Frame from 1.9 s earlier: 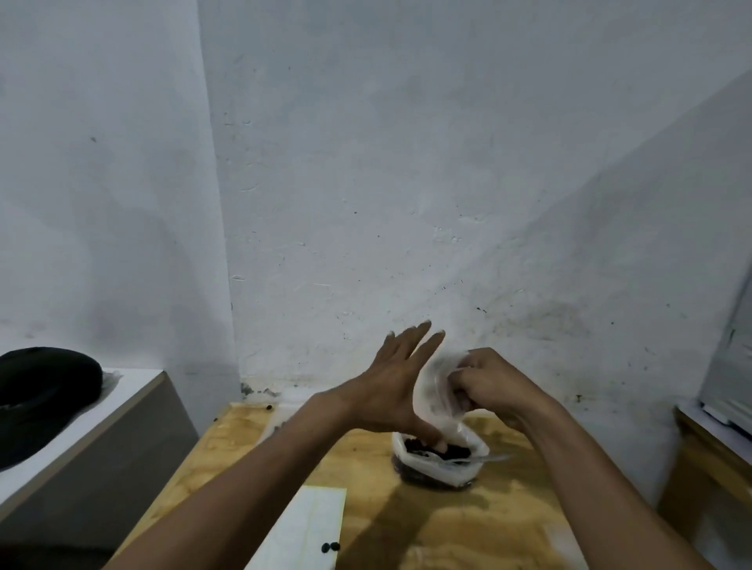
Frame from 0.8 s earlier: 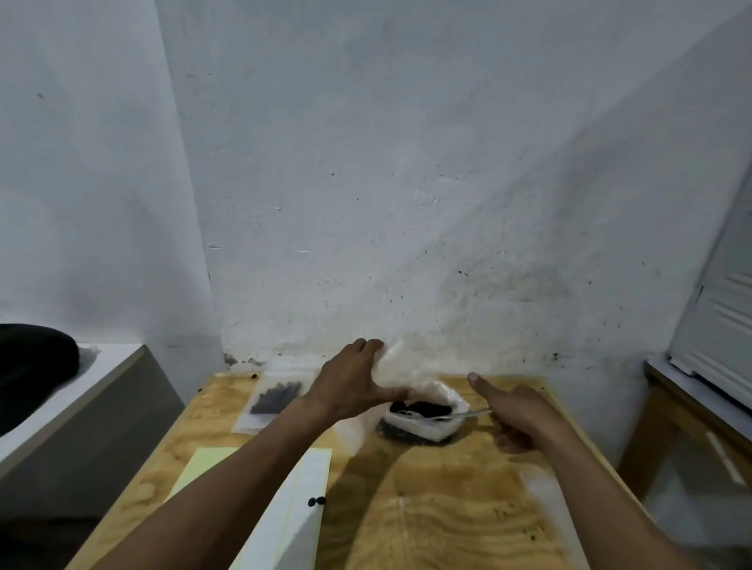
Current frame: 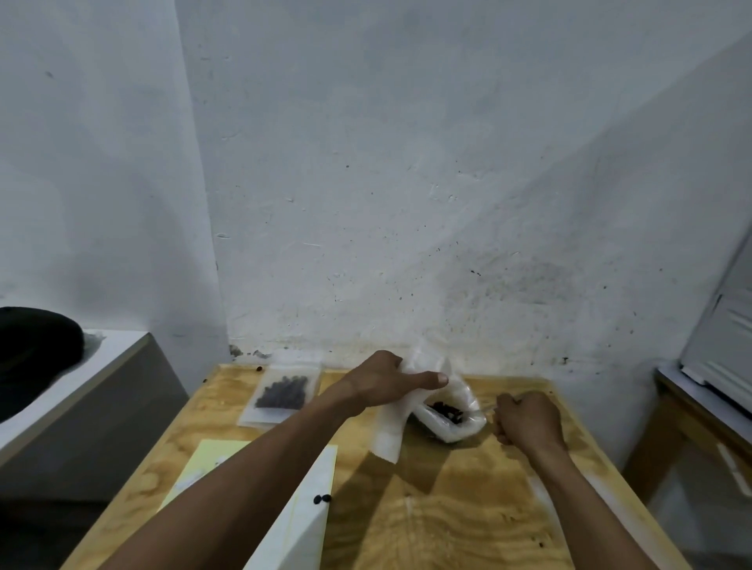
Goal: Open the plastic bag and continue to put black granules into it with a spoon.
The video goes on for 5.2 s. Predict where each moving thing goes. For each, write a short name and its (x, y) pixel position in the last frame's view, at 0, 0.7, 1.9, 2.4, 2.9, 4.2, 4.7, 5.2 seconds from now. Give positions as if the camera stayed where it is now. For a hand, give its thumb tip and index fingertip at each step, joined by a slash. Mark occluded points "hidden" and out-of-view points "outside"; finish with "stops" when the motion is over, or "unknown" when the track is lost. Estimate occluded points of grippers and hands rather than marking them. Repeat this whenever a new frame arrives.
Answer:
metal spoon: (479, 413) (451, 366) (464, 395) (421, 356) (469, 375) (458, 347) (460, 381) (463, 412)
small clear zip bag: (399, 405) (345, 413) (341, 420) (336, 420) (350, 410) (364, 406) (390, 366) (390, 378)
left hand: (444, 377)/(418, 387) (388, 413)/(375, 356) (392, 401)/(371, 360) (388, 401)/(364, 365) (390, 388)/(376, 367) (405, 385)/(376, 339) (418, 333)/(384, 329) (376, 320)/(374, 322)
right hand: (506, 399)/(502, 429) (492, 351)/(486, 368) (502, 384)/(494, 404) (455, 335)/(450, 356) (497, 347)/(495, 373) (498, 327)/(488, 352) (393, 375)/(413, 353) (397, 357)/(410, 336)

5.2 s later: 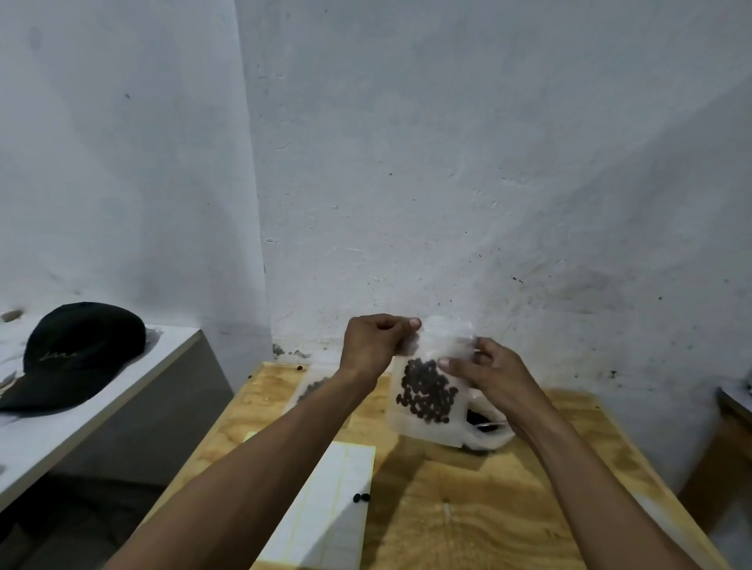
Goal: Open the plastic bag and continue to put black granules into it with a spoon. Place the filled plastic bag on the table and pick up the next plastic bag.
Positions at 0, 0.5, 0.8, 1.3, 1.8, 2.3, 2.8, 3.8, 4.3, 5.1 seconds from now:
small clear zip bag: (431, 382) (423, 405) (398, 389) (385, 370) (319, 368) (319, 384) (325, 386) stops
small clear zip bag: hidden hidden hidden hidden hidden (603, 502) (603, 502) (657, 555) (573, 443) (477, 396)
left hand: (416, 325)/(415, 327) (423, 336)/(419, 344) (390, 325)/(387, 333) (381, 340)/(369, 349) (319, 353)/(309, 359) (315, 376)/(296, 387) (333, 351)/(318, 343) outside/(578, 492) (543, 400)/(540, 405) (458, 348)/(460, 362)
right hand: (438, 362)/(450, 341) (425, 345)/(427, 351) (428, 346)/(432, 351) (378, 381)/(384, 378) (338, 363)/(345, 367) (325, 383)/(340, 394) (382, 351)/(396, 340) (652, 523)/(670, 509) (595, 392)/(615, 386) (459, 320)/(459, 352)

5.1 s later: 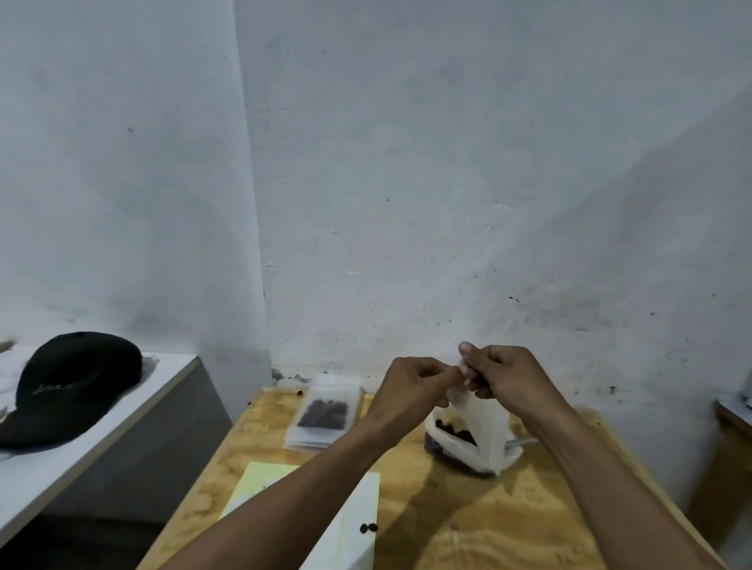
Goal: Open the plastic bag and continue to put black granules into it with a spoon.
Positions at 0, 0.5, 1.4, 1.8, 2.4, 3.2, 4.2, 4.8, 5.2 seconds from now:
metal spoon: (517, 442) (517, 442) (517, 442) (517, 442) (515, 436) (522, 430) (463, 390) (508, 427) (526, 441)
small clear zip bag: (482, 417) (476, 432) (459, 404) (454, 405) (423, 458) (439, 436) (365, 441) (431, 435) (406, 428)
left hand: (461, 370)/(464, 384) (442, 374)/(431, 403) (465, 433)/(454, 367) (472, 433)/(457, 369) (480, 424)/(456, 420) (476, 392)/(458, 404) (417, 427)/(396, 393) (478, 415)/(464, 410) (454, 413)/(431, 390)
right hand: (462, 342)/(463, 373) (470, 376)/(476, 401) (495, 392)/(481, 385) (466, 392)/(465, 400) (524, 422)/(524, 438) (559, 430)/(541, 444) (496, 383)/(484, 394) (541, 407)/(545, 439) (560, 429)/(542, 440)

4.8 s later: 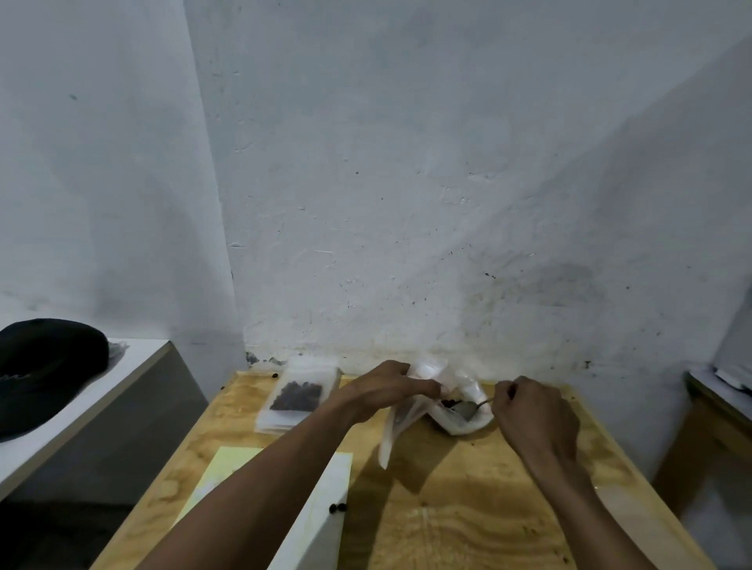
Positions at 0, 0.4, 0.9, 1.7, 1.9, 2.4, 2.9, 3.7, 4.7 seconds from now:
metal spoon: (481, 404) (498, 418) (441, 358) (488, 387) (485, 404) (495, 413) (460, 350) (479, 395) hidden
small clear zip bag: (405, 414) (381, 408) (358, 409) (388, 408) (402, 418) (397, 404) (372, 407) (371, 383) (416, 385)
left hand: (448, 394)/(436, 389) (424, 392)/(404, 370) (394, 396)/(372, 385) (426, 387)/(412, 377) (454, 397)/(440, 388) (434, 381)/(424, 368) (413, 383)/(398, 370) (377, 344)/(377, 354) (386, 338)/(389, 341)
right hand: (513, 384)/(515, 415) (531, 404)/(513, 416) (481, 348)/(469, 367) (518, 367)/(513, 396) (511, 382)/(515, 411) (532, 399)/(514, 415) (502, 340)/(488, 356) (509, 379)/(499, 401) (421, 351)/(436, 331)

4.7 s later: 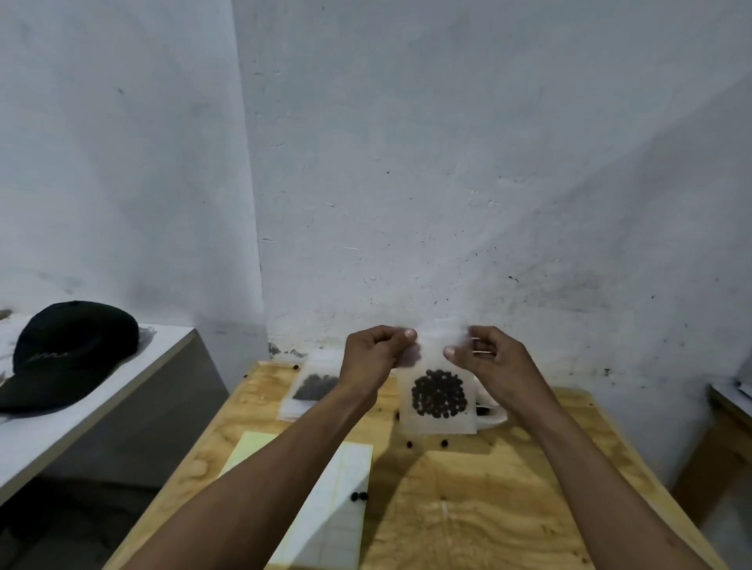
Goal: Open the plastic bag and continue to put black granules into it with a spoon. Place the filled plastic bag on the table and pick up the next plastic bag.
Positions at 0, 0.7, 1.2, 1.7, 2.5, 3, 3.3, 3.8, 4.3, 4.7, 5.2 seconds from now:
small clear zip bag: (437, 382) (438, 407) (402, 374) (374, 354) (319, 384) stops
small clear zip bag: hidden hidden hidden hidden hidden (648, 556) (648, 556) (685, 546) (553, 390) (528, 379) (508, 340)
left hand: (411, 334)/(413, 337) (425, 347)/(426, 355) (393, 320)/(393, 326) (360, 365)/(350, 365) (310, 372)/(291, 372) (446, 365)/(432, 354) (619, 492)/(579, 444) (571, 474)/(584, 475) (527, 358)/(523, 356) (487, 337)/(489, 348) (482, 337)/(480, 341)
right hand: (447, 348)/(460, 330) (436, 350)/(446, 365) (435, 332)/(441, 340) (375, 370)/(377, 368) (328, 375)/(342, 383) (494, 364)/(508, 353) (642, 489)/(666, 475) (671, 514)/(675, 478) (554, 338)/(549, 363) (502, 319)/(511, 355) (509, 346)/(505, 346)

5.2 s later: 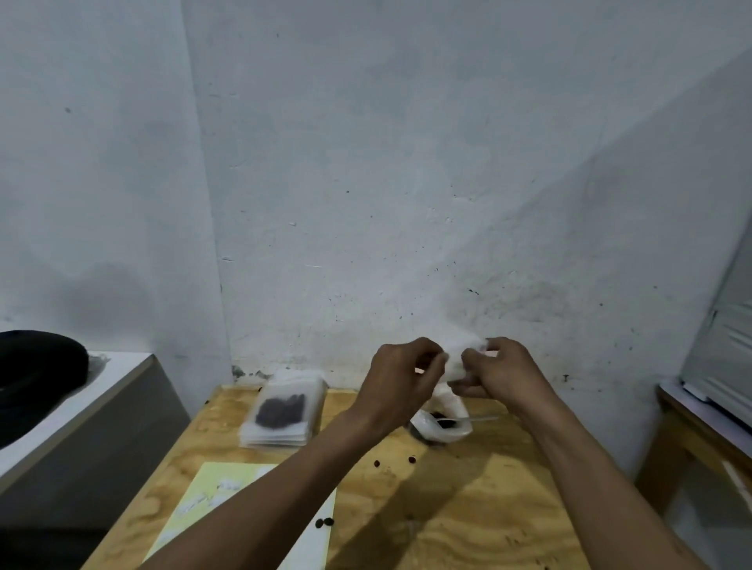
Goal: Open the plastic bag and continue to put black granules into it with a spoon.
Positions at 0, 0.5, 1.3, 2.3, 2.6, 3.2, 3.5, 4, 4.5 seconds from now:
metal spoon: (470, 420) (470, 420) (470, 420) (482, 414) (472, 422) (464, 374) (446, 361) (470, 392) (465, 428)
small clear zip bag: (458, 356) (436, 385) (391, 397) (431, 394) (409, 405) (360, 427) (363, 427) (393, 423) (408, 399)
left hand: (440, 352)/(439, 356) (437, 423)/(428, 351) (424, 400)/(401, 354) (460, 374)/(438, 392) (440, 386)/(419, 398) (401, 413)/(378, 373) (413, 405)/(390, 376) (432, 395)/(409, 396) (445, 382)/(413, 388)
right hand: (467, 359)/(464, 360) (454, 373)/(465, 360) (467, 368)/(475, 375) (505, 406)/(510, 434) (507, 424)/(493, 438) (504, 367)/(492, 381) (482, 346)/(472, 363) (489, 377)/(482, 389) (498, 421)/(484, 444)

